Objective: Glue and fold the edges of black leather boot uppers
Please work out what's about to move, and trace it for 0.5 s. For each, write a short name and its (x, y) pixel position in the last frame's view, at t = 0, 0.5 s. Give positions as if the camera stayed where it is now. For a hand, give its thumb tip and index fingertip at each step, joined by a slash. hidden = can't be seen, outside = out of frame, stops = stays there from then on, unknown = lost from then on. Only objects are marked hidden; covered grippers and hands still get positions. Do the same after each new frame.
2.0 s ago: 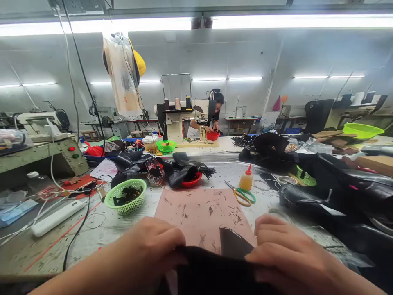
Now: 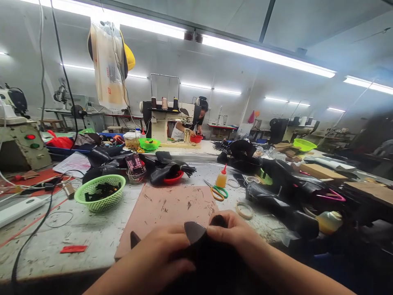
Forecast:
left hand: (192, 260)/(195, 267) (199, 280)/(199, 294)
right hand: (206, 233)/(213, 241) (230, 271)/(221, 264)

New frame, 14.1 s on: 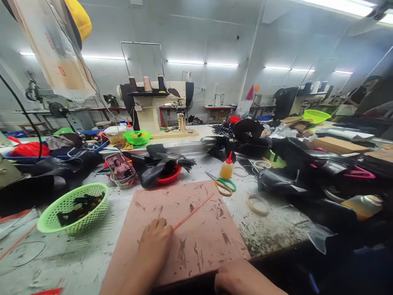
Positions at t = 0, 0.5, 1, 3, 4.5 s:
green and yellow handled scissors: (222, 184) (217, 181) (219, 204) (214, 184) (215, 181)
thin black strip: hidden hidden (188, 234) (184, 227) (176, 224)
right hand: outside (220, 185)/(219, 181) (223, 206)/(216, 189) (210, 193)/(211, 183) (248, 202)/(251, 202)

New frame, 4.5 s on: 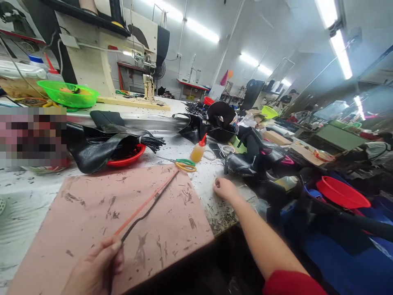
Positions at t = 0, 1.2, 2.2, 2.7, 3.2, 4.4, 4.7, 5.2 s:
roll of beige tape: hidden (194, 225) (193, 230) (196, 231) (197, 238) (211, 251) stops
thin black strip: (130, 228) (174, 228) (175, 226) (176, 230) (176, 232) (173, 238) (171, 236) (181, 236)
left hand: (122, 245)/(117, 250) (171, 238)/(168, 238) (173, 245)/(165, 250) (175, 249)/(166, 254) (187, 256)/(174, 265) (177, 257)/(172, 268) (179, 266)/(175, 263) (179, 268)/(167, 269)
right hand: (214, 187)/(217, 188) (197, 240)/(193, 247) (199, 249)/(184, 247) (201, 248)/(186, 245) (193, 235)/(181, 228) (178, 255)/(185, 242) (177, 257)/(178, 252) (178, 258)/(173, 251)

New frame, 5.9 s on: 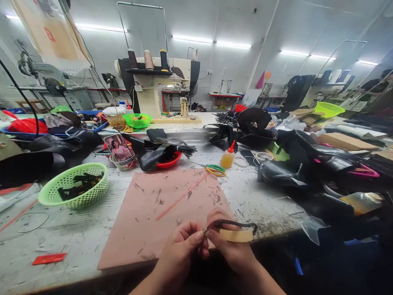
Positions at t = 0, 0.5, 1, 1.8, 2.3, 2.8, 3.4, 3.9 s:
green and yellow handled scissors: (214, 170) (214, 170) (214, 170) (209, 168) (205, 229) (201, 237) (217, 249) (214, 165)
roll of beige tape: (236, 234) (237, 234) (241, 241) (236, 200) (235, 188) (235, 188) (235, 188) hidden
thin black strip: (216, 223) (220, 217) (223, 239) (188, 195) (179, 198) (181, 202) (184, 200) (185, 197)
left hand: (205, 232)/(202, 239) (214, 238)/(210, 246) (208, 244)/(203, 250) (186, 214)/(183, 222) (174, 214)/(173, 220) (175, 217)/(175, 222) (186, 225)/(182, 232) (185, 234)/(191, 240)
right hand: (207, 229)/(209, 237) (209, 236)/(210, 240) (214, 236)/(211, 242) (215, 171)/(211, 161) (208, 248)/(199, 231) (205, 254)/(197, 241) (218, 257)/(210, 250) (209, 164)/(211, 159)

